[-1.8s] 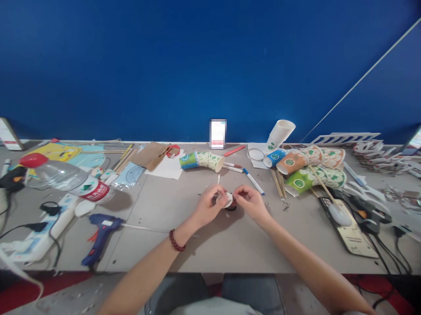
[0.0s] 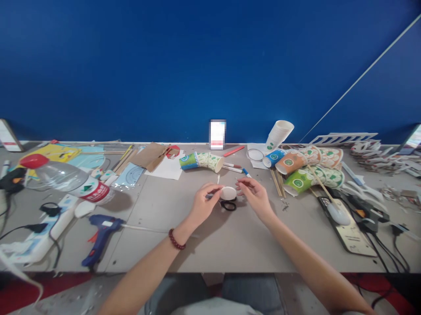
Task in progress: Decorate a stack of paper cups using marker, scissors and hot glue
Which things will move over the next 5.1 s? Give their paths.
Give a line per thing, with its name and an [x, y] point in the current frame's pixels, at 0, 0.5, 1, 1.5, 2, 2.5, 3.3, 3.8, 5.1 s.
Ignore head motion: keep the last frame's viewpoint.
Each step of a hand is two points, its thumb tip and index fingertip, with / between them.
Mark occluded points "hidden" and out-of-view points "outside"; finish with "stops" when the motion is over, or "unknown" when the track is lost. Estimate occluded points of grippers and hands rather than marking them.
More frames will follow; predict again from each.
white round paper cup base: [228, 193] [228, 194] [227, 197] [228, 199] [227, 200] [227, 203] [210, 184] [200, 180] [211, 187]
black-handled scissors: [226, 203] [226, 203] [226, 203] [226, 203] [226, 203] [226, 201] [225, 200] [230, 192] [229, 202]
left hand: [221, 191]/[224, 189] [223, 193]/[222, 191] [222, 193]/[223, 194] [226, 197]/[224, 198] [228, 197]/[223, 199] [225, 197]/[223, 201] [212, 182]/[210, 181] [199, 176]/[199, 176] [217, 186]/[210, 184]
right hand: [241, 183]/[239, 183] [236, 190]/[234, 193] [235, 193]/[238, 197] [230, 196]/[231, 199] [230, 196]/[233, 199] [231, 197]/[232, 203] [230, 203]/[228, 202] [232, 194]/[233, 197] [228, 204]/[230, 210]

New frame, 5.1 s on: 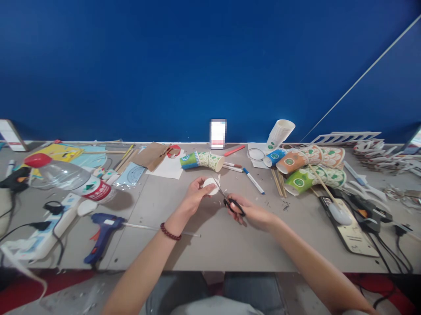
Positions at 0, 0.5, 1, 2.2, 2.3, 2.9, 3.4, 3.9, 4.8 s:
white round paper cup base: [211, 186] [210, 185] [210, 184] [214, 185] [216, 187] [221, 194] [222, 197] [223, 200] [224, 202]
left hand: [217, 185]/[211, 184] [217, 186]/[212, 183] [217, 187]/[214, 184] [220, 189]/[216, 183] [223, 191]/[218, 185] [220, 186]/[223, 194] [222, 189]/[223, 194] [222, 192]/[221, 198] [224, 194]/[221, 199]
right hand: [228, 203]/[230, 209] [226, 203]/[230, 208] [225, 203]/[229, 207] [230, 202]/[232, 200] [230, 196]/[230, 197] [229, 196]/[231, 199] stops

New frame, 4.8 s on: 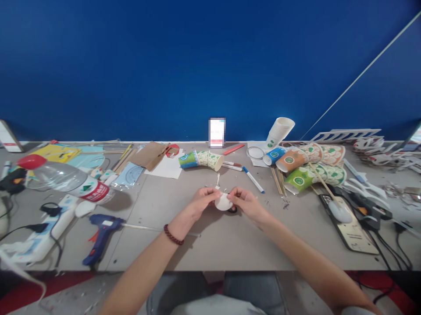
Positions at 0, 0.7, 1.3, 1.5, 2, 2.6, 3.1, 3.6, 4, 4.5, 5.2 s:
white round paper cup base: [224, 201] [224, 202] [225, 199] [224, 198] [229, 197] [227, 201] [231, 198] [229, 196] [232, 192] [229, 198] [229, 199]
left hand: [223, 194]/[220, 198] [224, 194]/[220, 198] [222, 191]/[221, 196] [223, 190]/[221, 195] [227, 196]/[223, 198] [228, 194]/[222, 199] [230, 198]/[230, 196] [228, 194]/[226, 196] [229, 195]/[228, 193] [227, 194]/[223, 197] [226, 191]/[223, 195]
right hand: [227, 195]/[231, 199] [227, 195]/[232, 200] [229, 193]/[233, 197] [230, 192]/[233, 197] [231, 190]/[231, 192] [228, 192]/[231, 198] [233, 188]/[235, 196] [233, 189]/[235, 195] [236, 186]/[237, 192] [230, 190]/[229, 194] [231, 190]/[228, 194]

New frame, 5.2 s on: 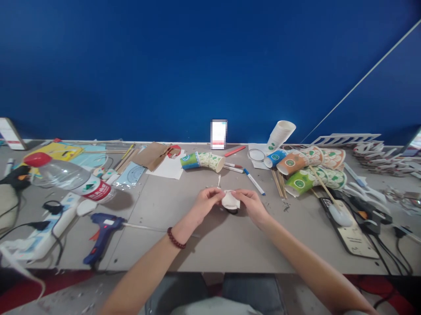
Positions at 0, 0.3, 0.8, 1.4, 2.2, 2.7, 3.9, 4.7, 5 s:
white round paper cup base: [230, 200] [231, 198] [228, 198] [229, 196] [226, 197] [225, 201] [202, 181] [198, 180] [208, 184]
black-handled scissors: [232, 211] [232, 211] [232, 211] [232, 211] [232, 211] [232, 211] [227, 201] [232, 192] [233, 196]
left hand: [227, 193]/[224, 196] [230, 197]/[228, 198] [227, 196]/[223, 201] [227, 194]/[225, 197] [225, 191]/[222, 198] [224, 193]/[226, 196] [208, 181]/[202, 177] [203, 178]/[200, 177] [213, 182]/[211, 181]

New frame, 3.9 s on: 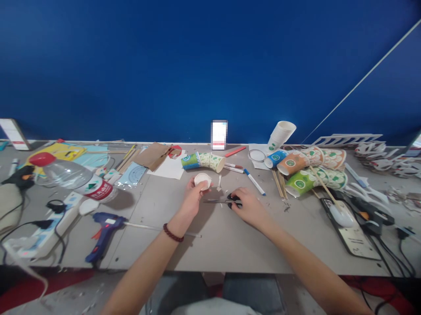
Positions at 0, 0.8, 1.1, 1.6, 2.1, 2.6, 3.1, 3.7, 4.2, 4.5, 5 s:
white round paper cup base: [203, 181] [199, 180] [208, 184] [213, 187] stops
black-handled scissors: [228, 201] [232, 192] [233, 196] [232, 199] stops
left hand: [209, 182]/[202, 177] [204, 178]/[201, 177] [213, 182]/[212, 181] [220, 187]/[217, 186] [220, 187]/[216, 185] [218, 186]/[215, 184] [217, 184]/[216, 183] [219, 186]/[216, 187] [217, 184]/[216, 186] [214, 183]/[214, 186] [217, 184]/[215, 193]
right hand: [235, 203]/[232, 200] [233, 197]/[232, 193] [228, 201]/[232, 198] [228, 203]/[232, 202] [227, 204]/[234, 205] [226, 204]/[234, 205] stops

